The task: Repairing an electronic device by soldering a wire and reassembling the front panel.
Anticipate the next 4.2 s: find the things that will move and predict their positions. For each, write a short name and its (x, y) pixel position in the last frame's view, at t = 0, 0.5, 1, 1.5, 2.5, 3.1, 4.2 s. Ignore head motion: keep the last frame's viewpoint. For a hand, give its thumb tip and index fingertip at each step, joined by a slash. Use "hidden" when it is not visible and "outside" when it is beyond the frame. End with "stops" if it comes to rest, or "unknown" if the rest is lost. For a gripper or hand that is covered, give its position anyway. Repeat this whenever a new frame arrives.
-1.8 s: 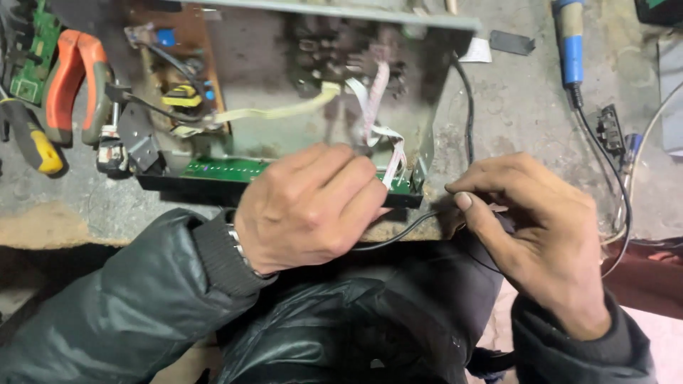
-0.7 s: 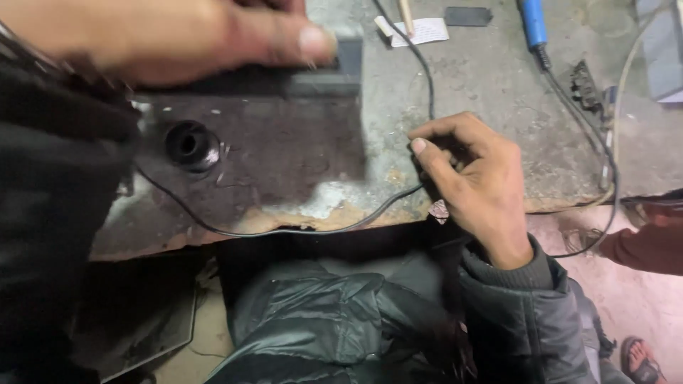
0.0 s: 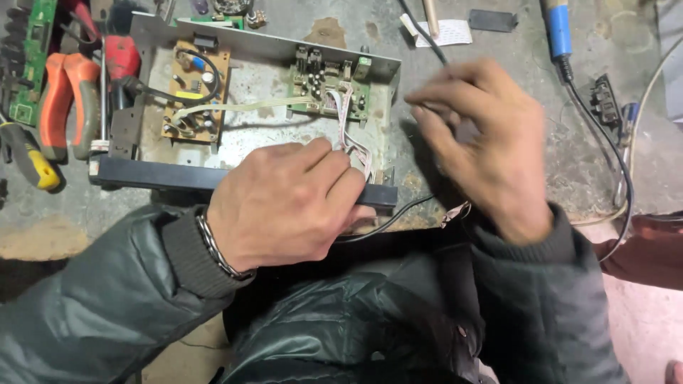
open metal receiver chassis with circuit boards and black front panel: (254, 115) (245, 118) (248, 116) (246, 118) (233, 108) stops
left hand: (379, 208)/(333, 197) (376, 202)/(332, 193) (375, 202)/(329, 196) (367, 204)/(330, 193) (331, 161)/(330, 188) (331, 159)/(331, 188) (347, 167)/(330, 192)
right hand: (412, 107)/(412, 100) (386, 101)/(364, 73) (389, 126)/(395, 106) (373, 112)/(371, 81) (377, 141)/(389, 135) (388, 149)/(393, 144) (384, 138)/(377, 155)

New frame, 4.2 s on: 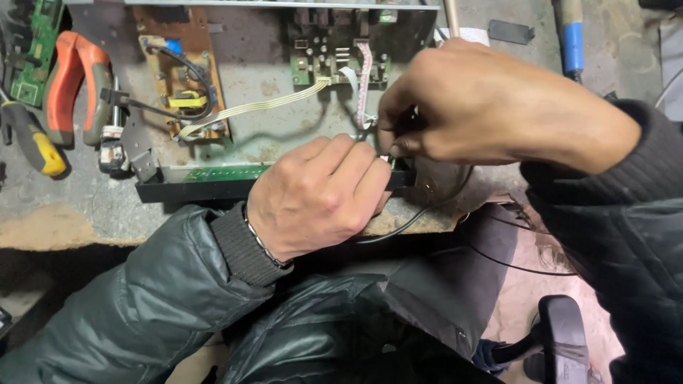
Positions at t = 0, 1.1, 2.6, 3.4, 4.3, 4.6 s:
left hand: (382, 166)/(359, 191) (393, 174)/(362, 189) (388, 172)/(358, 190) (388, 175)/(355, 191) (392, 175)/(358, 186) (386, 170)/(355, 188)
right hand: (414, 139)/(405, 156) (396, 152)/(406, 151) (427, 141)/(407, 155) (442, 149)/(399, 140) (425, 155)/(393, 147) (449, 152)/(408, 139)

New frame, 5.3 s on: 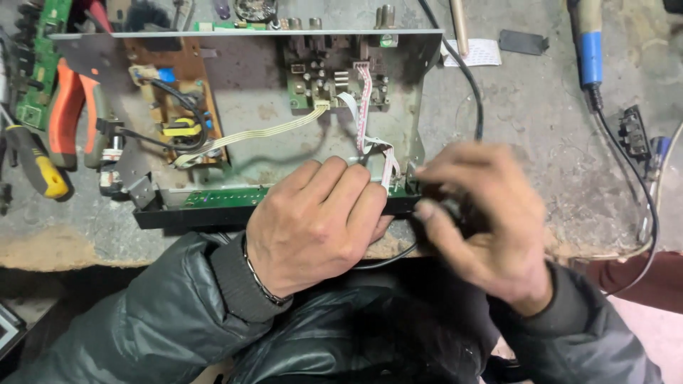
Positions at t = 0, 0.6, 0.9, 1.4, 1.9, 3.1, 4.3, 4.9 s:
left hand: (394, 203)/(355, 213) (394, 214)/(403, 189) (374, 215)/(397, 193) (399, 214)/(373, 195) (393, 211)/(406, 191) (395, 211)/(411, 193) (397, 209)/(392, 188) (396, 210)/(401, 189)
right hand: (423, 204)/(429, 174) (418, 215)/(422, 188) (426, 208)/(423, 188) (432, 207)/(423, 186) (432, 211)/(423, 187) (444, 219)/(424, 187) (453, 208)/(424, 188) (453, 209)/(424, 186)

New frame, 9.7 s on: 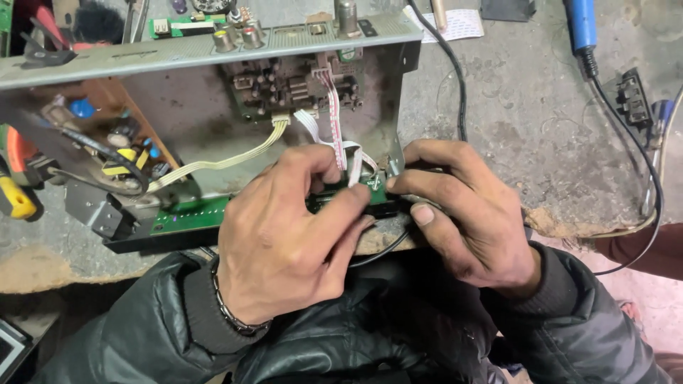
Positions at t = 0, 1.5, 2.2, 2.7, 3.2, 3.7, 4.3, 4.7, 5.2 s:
left hand: (365, 208)/(359, 190) (366, 211)/(356, 193) (356, 216)/(378, 193) (358, 210)/(364, 192) (360, 208)/(364, 184) (342, 218)/(368, 188) (352, 216)/(373, 185) (347, 212)/(366, 180) (347, 215)/(363, 177)
right hand: (426, 204)/(397, 182) (427, 204)/(396, 182) (427, 203)/(396, 184) (426, 204)/(397, 183) (425, 203)/(396, 181) (420, 197)/(398, 180) (435, 187)/(398, 180) (430, 189)/(397, 178) (431, 192)/(396, 181)

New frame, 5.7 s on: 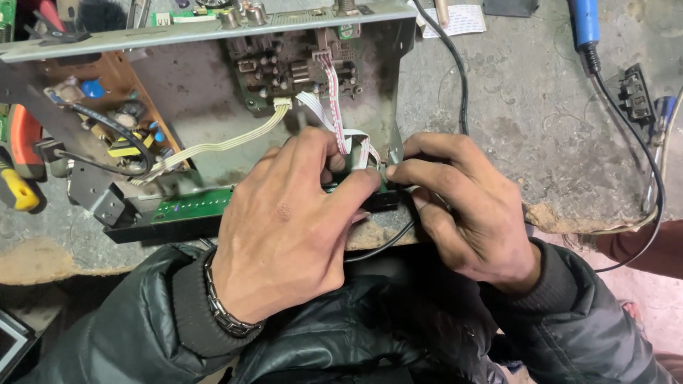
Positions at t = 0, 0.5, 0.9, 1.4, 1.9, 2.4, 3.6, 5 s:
open metal receiver chassis with circuit boards and black front panel: (231, 118) (231, 119) (228, 118) (224, 141) (228, 138) (221, 155) (229, 156) (227, 132)
left hand: (351, 209)/(362, 179) (348, 207)/(366, 178) (363, 194)/(360, 157) (332, 199)/(353, 158) (344, 191)/(352, 145) (338, 220)/(349, 207) (321, 200)/(347, 205) (322, 231)/(370, 171)
right hand: (434, 186)/(398, 174) (434, 188)/(398, 174) (397, 195)/(388, 169) (409, 178)/(395, 155) (407, 171)/(397, 139) (413, 218)/(388, 185) (438, 177)/(406, 162) (431, 193)/(414, 136)

